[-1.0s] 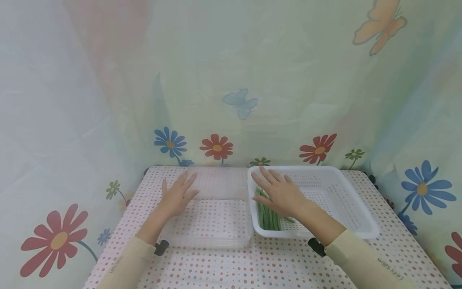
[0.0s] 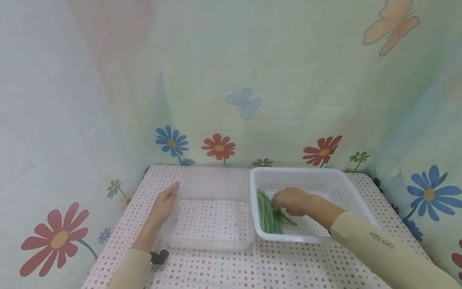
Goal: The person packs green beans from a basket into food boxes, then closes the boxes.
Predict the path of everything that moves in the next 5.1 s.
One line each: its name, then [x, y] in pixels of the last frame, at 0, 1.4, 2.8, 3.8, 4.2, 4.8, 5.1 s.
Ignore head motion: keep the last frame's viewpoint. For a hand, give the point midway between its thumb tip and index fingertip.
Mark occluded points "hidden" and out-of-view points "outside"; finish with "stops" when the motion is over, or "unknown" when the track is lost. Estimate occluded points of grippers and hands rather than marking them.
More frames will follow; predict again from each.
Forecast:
green bean: [284, 215] [269, 204] [206, 190] [187, 215] stops
right hand: [290, 212] [279, 201] [216, 193] [198, 219] [197, 221] [200, 207] [211, 195]

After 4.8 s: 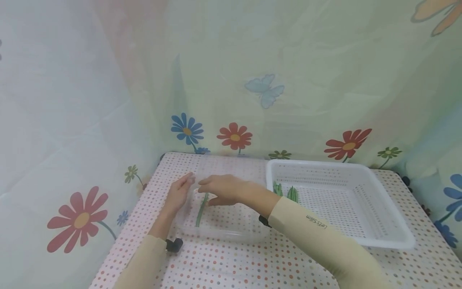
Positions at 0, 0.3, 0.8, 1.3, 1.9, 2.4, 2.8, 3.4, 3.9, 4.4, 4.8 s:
green bean: hidden hidden hidden hidden hidden [282, 205] [283, 201] [289, 183] [256, 173] [223, 171] [210, 175]
right hand: [214, 199] [227, 188] [259, 178] [282, 179] [292, 207] [291, 210] [294, 205] [293, 188] [269, 178] [233, 174] [217, 176]

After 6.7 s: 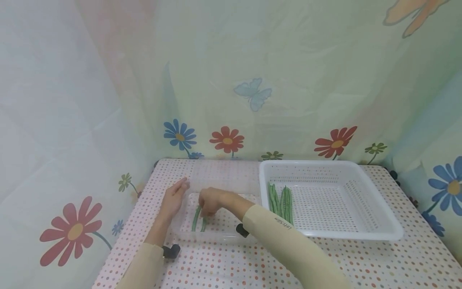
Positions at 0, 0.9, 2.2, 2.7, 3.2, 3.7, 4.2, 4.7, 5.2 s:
green bean: hidden hidden hidden hidden hidden [276, 206] [276, 205] [275, 200] [277, 184]
right hand: [212, 214] [227, 178] [275, 177] [286, 176] [289, 193] [285, 204] [284, 203] [285, 197] [284, 183]

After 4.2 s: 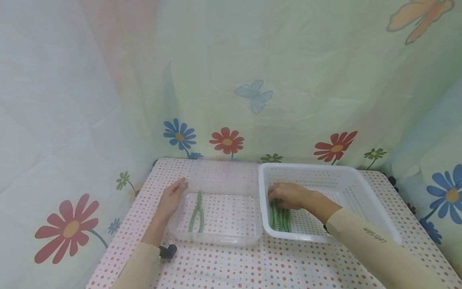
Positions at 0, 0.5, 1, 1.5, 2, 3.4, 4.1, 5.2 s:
green bean: [274, 208] [274, 202] [276, 186] [266, 170] [243, 161] [205, 195] [205, 215] [205, 213]
right hand: [282, 206] [283, 199] [283, 186] [277, 171] [253, 162] [211, 194] [211, 211] [212, 196]

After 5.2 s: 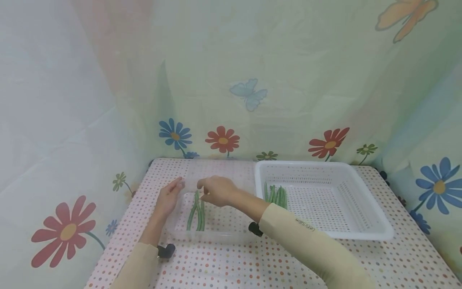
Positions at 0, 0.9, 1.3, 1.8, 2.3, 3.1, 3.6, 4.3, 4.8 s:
green bean: hidden hidden hidden hidden [271, 207] [272, 204] [274, 193] [261, 166] [242, 156]
right hand: [209, 194] [241, 174] [256, 171] [271, 175] [280, 204] [282, 204] [281, 194] [269, 166] [250, 149]

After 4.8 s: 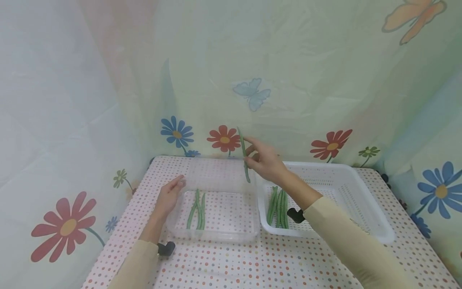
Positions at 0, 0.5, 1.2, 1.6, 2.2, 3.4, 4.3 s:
green bean: [245, 156] [215, 168] [199, 182] [199, 190] [200, 195] [207, 211] [209, 210]
right hand: [252, 149] [221, 161] [204, 178] [205, 184] [207, 192] [215, 212] [217, 187]

